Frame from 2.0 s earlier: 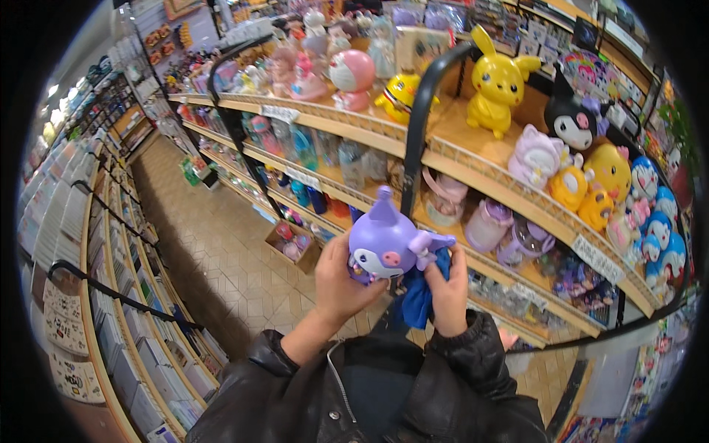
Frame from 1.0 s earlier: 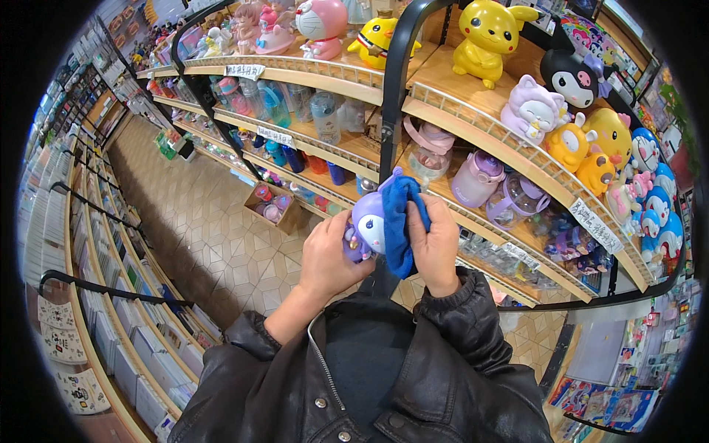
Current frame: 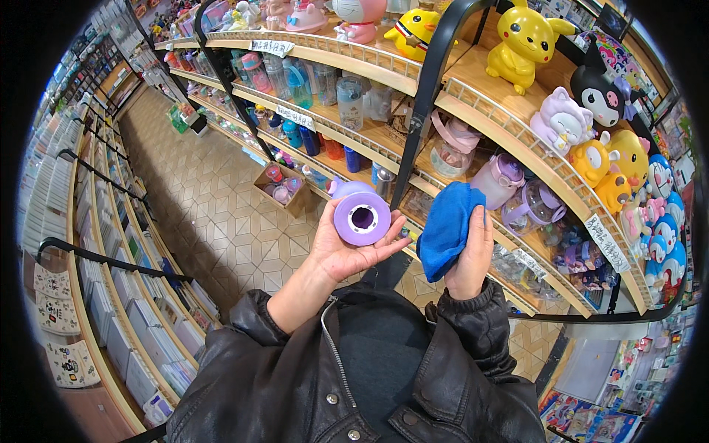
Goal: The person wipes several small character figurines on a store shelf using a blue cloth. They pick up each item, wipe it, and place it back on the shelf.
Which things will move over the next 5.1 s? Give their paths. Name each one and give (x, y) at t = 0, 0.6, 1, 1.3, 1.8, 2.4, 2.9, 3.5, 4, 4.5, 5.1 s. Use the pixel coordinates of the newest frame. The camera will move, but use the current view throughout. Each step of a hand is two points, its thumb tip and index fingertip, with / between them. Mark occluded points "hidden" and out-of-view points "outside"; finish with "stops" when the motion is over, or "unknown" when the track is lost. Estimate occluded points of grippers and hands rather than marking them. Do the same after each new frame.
purple Kuromi figurine: (359, 213) (373, 212) (374, 203) (373, 194) (379, 211) (397, 224) (389, 222) (376, 210) (363, 191) (360, 180) (351, 167)
blue cloth: (448, 229) (427, 234) (406, 233) (411, 240) (419, 251) (417, 280) (408, 279) (428, 242) (488, 86) (487, 98) (494, 108)
left hand: (338, 193)/(384, 201) (350, 196)/(395, 206) (354, 196)/(398, 202) (348, 206)/(395, 205) (367, 250)/(394, 220) (392, 263)/(391, 213) (402, 250)/(388, 205) (362, 199)/(399, 204) (350, 178)/(384, 183) (344, 163)/(388, 173) (328, 151)/(375, 151)
right hand: (482, 208)/(468, 195) (430, 222)/(441, 208) (393, 252)/(397, 233) (396, 265)/(399, 255) (412, 267)/(413, 247) (410, 265)/(415, 238) (405, 259)/(413, 234) (436, 223)/(439, 206) (486, 59)/(500, 47) (488, 97)/(476, 80) (499, 101)/(493, 96)

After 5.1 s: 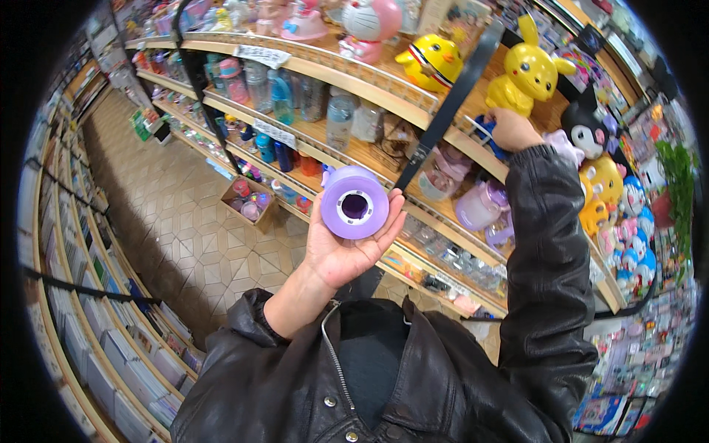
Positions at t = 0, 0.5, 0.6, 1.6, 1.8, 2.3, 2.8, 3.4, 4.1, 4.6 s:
purple Kuromi figurine: (354, 200) (491, 169) (505, 177) (505, 228) (505, 211) (523, 106) (506, 87) (488, 91) (517, 110) (517, 110)
blue cloth: (489, 133) (500, 109) (517, 112) (547, 271) (509, 245) (520, 282) (536, 303) (539, 301) (530, 296) (530, 307)
left hand: (329, 181)/(382, 183) (456, 131)/(535, 153) (470, 137)/(546, 163) (494, 198)/(520, 222) (492, 219)/(515, 234) (540, 162)/(523, 117) (514, 120)/(501, 83) (487, 119)/(474, 86) (529, 162)/(527, 133) (550, 172)/(554, 121)
right hand: (495, 127)/(488, 121) (515, 133)/(507, 107) (530, 146)/(525, 116) (540, 282)/(559, 263) (496, 279)/(506, 253) (527, 285)/(539, 267) (545, 300)/(555, 290) (546, 298)/(557, 289) (538, 292)/(547, 282) (538, 305)/(548, 295)

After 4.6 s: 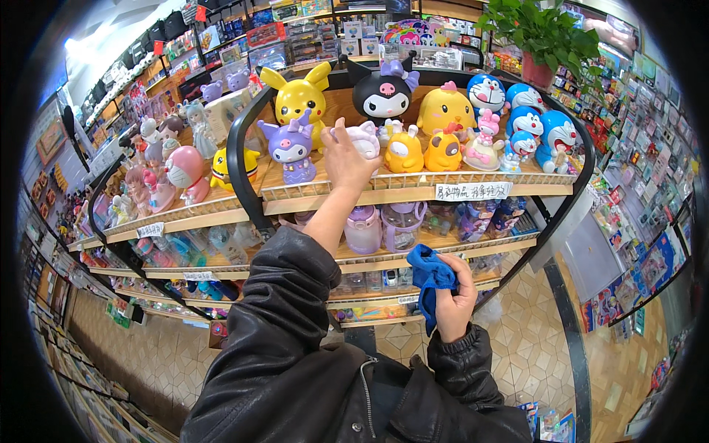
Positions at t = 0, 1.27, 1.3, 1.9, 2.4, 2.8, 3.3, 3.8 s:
blue cloth: (429, 280) (409, 269) (410, 270) (406, 270) (382, 289) (399, 283) (383, 307) (385, 321)
pale pink cat figurine: (360, 142) (353, 258) (354, 259) (353, 263) (351, 275) (361, 274) (331, 269) (345, 307)
left hand: (379, 158)/(342, 121) (320, 240)/(354, 230) (320, 240)/(354, 231) (317, 244)/(353, 237) (335, 262)/(357, 251) (333, 247)/(363, 247) (301, 266)/(339, 230) (336, 331)/(356, 242)
right hand: (437, 273)/(439, 258) (420, 271)/(424, 246) (420, 271)/(425, 246) (414, 272)/(418, 246) (384, 284)/(377, 262) (401, 285)/(402, 261) (387, 316)/(375, 299) (374, 329)/(371, 292)

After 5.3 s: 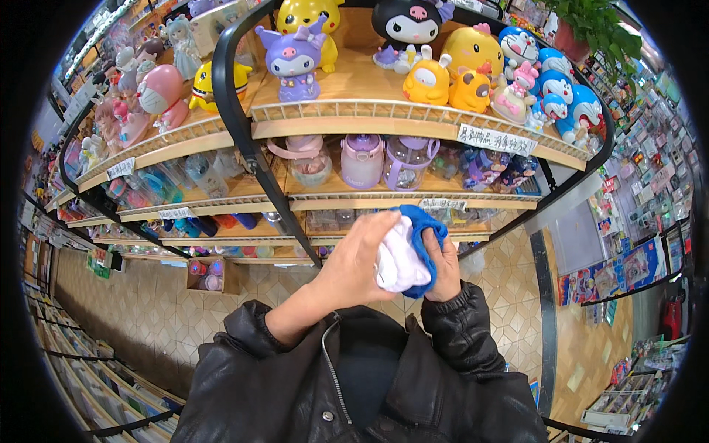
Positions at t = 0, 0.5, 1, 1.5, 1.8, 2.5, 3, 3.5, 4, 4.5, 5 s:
blue cloth: (422, 246) (425, 253) (440, 241) (405, 248) (405, 256) (425, 263) (404, 272) (407, 279) (422, 272) (418, 281) (432, 266)
pale pink cat figurine: (399, 256) (395, 239) (395, 240) (396, 217) (387, 225) (383, 218) (378, 216) (378, 228) (394, 236) (391, 234) (394, 247)
left hand: (396, 286)/(398, 214) (406, 290)/(378, 190) (398, 282)/(379, 215) (387, 266)/(373, 215) (381, 268)/(370, 215) (345, 235)/(380, 213) (386, 264)/(355, 208) (390, 269)/(345, 203) (395, 266)/(361, 232) (385, 257)/(360, 250) (387, 268)/(374, 259)
right hand: (426, 233)/(411, 215) (446, 222)/(425, 205) (452, 227)/(444, 210) (383, 271)/(378, 245) (402, 274)/(399, 255) (440, 264)/(437, 238) (409, 273)/(413, 255) (421, 266)/(416, 248) (432, 262)/(445, 234) (422, 267)/(433, 251) (417, 287)/(430, 254)

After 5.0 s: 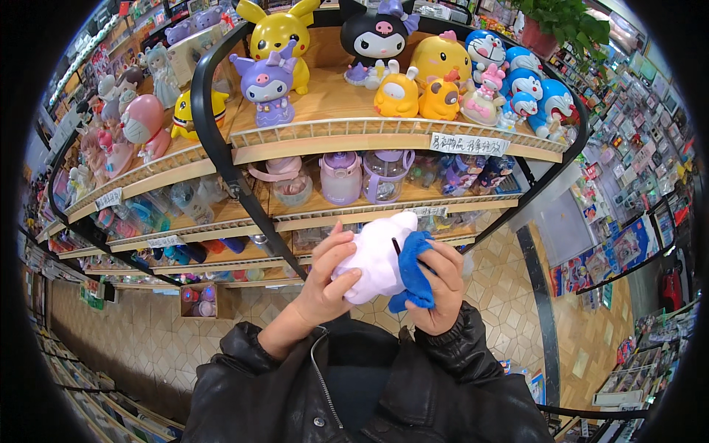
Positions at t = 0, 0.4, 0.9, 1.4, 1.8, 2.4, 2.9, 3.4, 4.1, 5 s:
blue cloth: (414, 272) (428, 273) (433, 239) (326, 112) (326, 116) (340, 111) (336, 130) (380, 179) (360, 156) (411, 123)
pale pink cat figurine: (377, 258) (395, 282) (382, 241) (258, 212) (236, 193) (236, 204) (252, 163) (301, 131) (340, 84) (336, 89)
left hand: (372, 279)/(358, 271) (387, 305)/(392, 278) (384, 280)/(354, 221) (245, 256)/(258, 191) (203, 226)/(239, 163) (193, 205)/(226, 176) (230, 196)/(256, 149) (292, 161)/(288, 120) (340, 108)/(320, 62) (324, 127)/(311, 90)
right hand: (403, 295)/(412, 262) (416, 253)/(410, 248) (453, 191)/(434, 193) (327, 102)/(317, 81) (339, 120)/(320, 113) (347, 102)/(329, 102) (345, 124)/(329, 125) (355, 145)/(356, 124) (351, 111)/(360, 84) (412, 81)/(423, 76)

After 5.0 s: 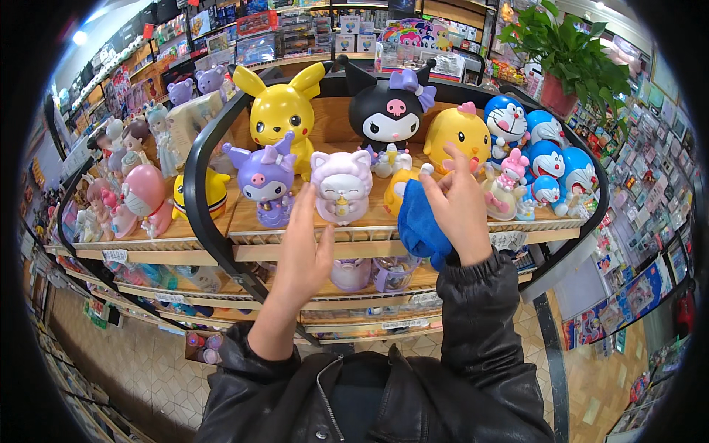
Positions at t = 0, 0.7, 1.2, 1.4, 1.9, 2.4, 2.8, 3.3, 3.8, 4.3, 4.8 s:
blue cloth: (423, 224) (376, 321) (402, 177) (394, 200) (403, 224) (400, 190) (408, 200) (355, 310) (377, 302) (358, 345) (419, 307)
yellow bunny figurine with white ears: (403, 189) (343, 292) (336, 302) (335, 302) (332, 298) (331, 299) (335, 292) (364, 280) (362, 319) (366, 296) (381, 328)
left hand: (329, 230)/(314, 186) (306, 254)/(359, 257) (306, 271)/(361, 278) (308, 271)/(360, 278) (304, 265)/(357, 271) (305, 266)/(355, 271) (297, 263)/(356, 267) (325, 284)/(366, 285) (385, 340)/(363, 278) (373, 307)/(342, 264) (389, 340)/(373, 321)
right hand: (426, 175)/(439, 166) (384, 284)/(382, 266) (426, 158)/(429, 147) (399, 198)/(386, 176) (417, 218)/(401, 216) (407, 197)/(410, 195) (428, 210)/(412, 181) (353, 344)/(336, 332) (386, 315)/(385, 295) (372, 349)/(360, 337) (446, 290)/(435, 276)

